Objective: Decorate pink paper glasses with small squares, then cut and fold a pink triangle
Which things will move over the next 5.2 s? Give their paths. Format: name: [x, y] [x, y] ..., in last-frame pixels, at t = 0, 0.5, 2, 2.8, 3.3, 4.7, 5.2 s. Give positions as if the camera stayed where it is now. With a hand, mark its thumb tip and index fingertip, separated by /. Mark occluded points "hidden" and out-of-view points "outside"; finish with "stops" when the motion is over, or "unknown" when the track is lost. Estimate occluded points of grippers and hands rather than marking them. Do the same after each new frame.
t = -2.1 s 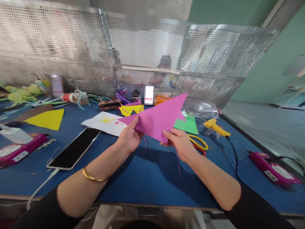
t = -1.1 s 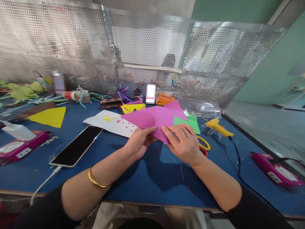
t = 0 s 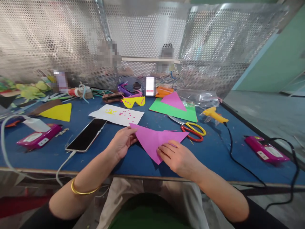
left hand: [139, 130]/[140, 128] [142, 129]/[141, 128] [160, 117]/[160, 116] [160, 116]/[158, 120] [159, 116]/[158, 117] [160, 117]/[163, 120] [153, 117]/[153, 109]
right hand: [164, 155]/[158, 152] [172, 155]/[160, 147] [167, 117]/[163, 113] [165, 118]/[162, 116] [166, 117]/[163, 114] [165, 117]/[162, 114] [171, 112]/[170, 111]

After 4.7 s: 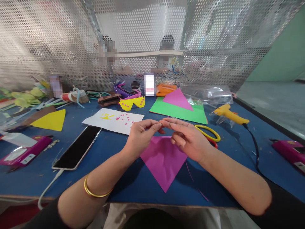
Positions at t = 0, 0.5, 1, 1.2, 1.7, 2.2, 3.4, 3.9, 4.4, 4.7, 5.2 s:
large pink paper triangle: [164, 159] [164, 159] [157, 124] [153, 119] [155, 114] [159, 108] [163, 159] [164, 160] [165, 160] [164, 160] [169, 162]
left hand: [162, 124]/[166, 127] [153, 122]/[154, 113] [150, 113]/[146, 117] [145, 108]/[141, 111] [143, 107]/[142, 111] [148, 110]/[146, 115] [159, 184]/[166, 180] [157, 184]/[162, 180] [155, 180]/[162, 177] [156, 182]/[164, 178] [148, 164]/[134, 138]
right hand: [169, 124]/[164, 120] [176, 117]/[174, 114] [190, 104]/[187, 107] [174, 118]/[171, 121] [173, 120]/[171, 121] [182, 112]/[182, 115] [176, 192]/[166, 182] [178, 182]/[171, 177] [180, 182]/[172, 176] [178, 184]/[170, 175] unknown

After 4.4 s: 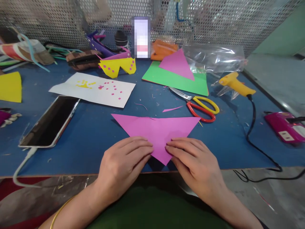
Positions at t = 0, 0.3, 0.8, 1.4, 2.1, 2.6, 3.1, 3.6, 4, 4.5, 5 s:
large pink paper triangle: [159, 134] [159, 134] [164, 136] [172, 138] [165, 133] [165, 131] [163, 128] stops
left hand: [148, 153]/[155, 150] [149, 155]/[157, 152] [139, 140]/[118, 108] [144, 134]/[142, 133] [159, 160]/[166, 147] [154, 151]/[160, 149] [155, 143]/[154, 146] [155, 143]/[153, 147] [155, 142]/[152, 146] [154, 140]/[153, 147] [157, 147]/[162, 145]

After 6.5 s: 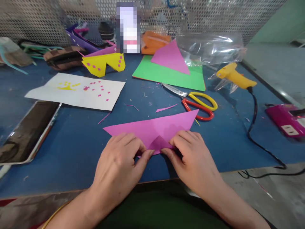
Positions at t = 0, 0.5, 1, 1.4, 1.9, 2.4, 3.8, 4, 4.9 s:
left hand: [148, 148]/[143, 157] [148, 149]/[140, 159] [148, 148]/[140, 159] [148, 148]/[140, 159] [147, 149]/[139, 159] [147, 147]/[140, 158] [146, 152]/[141, 158] [148, 154]/[146, 156] [144, 150]/[136, 160]
right hand: [165, 146]/[172, 153] [168, 145]/[177, 152] [166, 143]/[180, 151] [166, 144]/[180, 151] [167, 144]/[180, 151] [166, 143]/[180, 151] [170, 148]/[176, 152] [170, 149]/[176, 153] [166, 147]/[178, 153]

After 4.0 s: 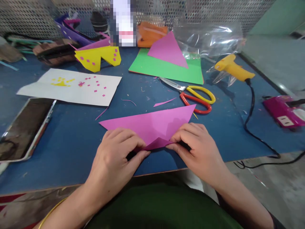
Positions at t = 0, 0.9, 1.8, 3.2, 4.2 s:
large pink paper triangle: [152, 128] [151, 129] [150, 130] [150, 133] [151, 135]
left hand: [146, 147]/[145, 150] [142, 144]/[135, 154] [141, 145]/[142, 145] [157, 177]/[159, 149] [141, 182]/[143, 153]
right hand: [168, 142]/[174, 146] [165, 140]/[176, 146] [167, 138]/[173, 141] [165, 168]/[158, 150] [175, 167]/[169, 147]

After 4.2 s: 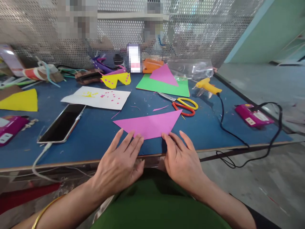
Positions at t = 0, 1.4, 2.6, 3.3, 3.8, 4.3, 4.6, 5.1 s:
large pink paper triangle: [150, 126] [144, 124] [147, 125] [146, 127] [148, 126] [146, 124] [146, 124] [147, 128]
left hand: [142, 158]/[144, 138] [152, 159]/[155, 139] [147, 157]/[152, 141] [151, 154]/[148, 138] [154, 155]/[152, 139] [147, 155]/[150, 139] [147, 155]/[146, 141] [146, 160]/[147, 142]
right hand: [168, 151]/[163, 136] [157, 155]/[155, 138] [152, 153]/[156, 135] [161, 151]/[163, 135] [160, 152]/[162, 135] [148, 156]/[151, 136] [152, 154]/[154, 136] [176, 145]/[178, 131]

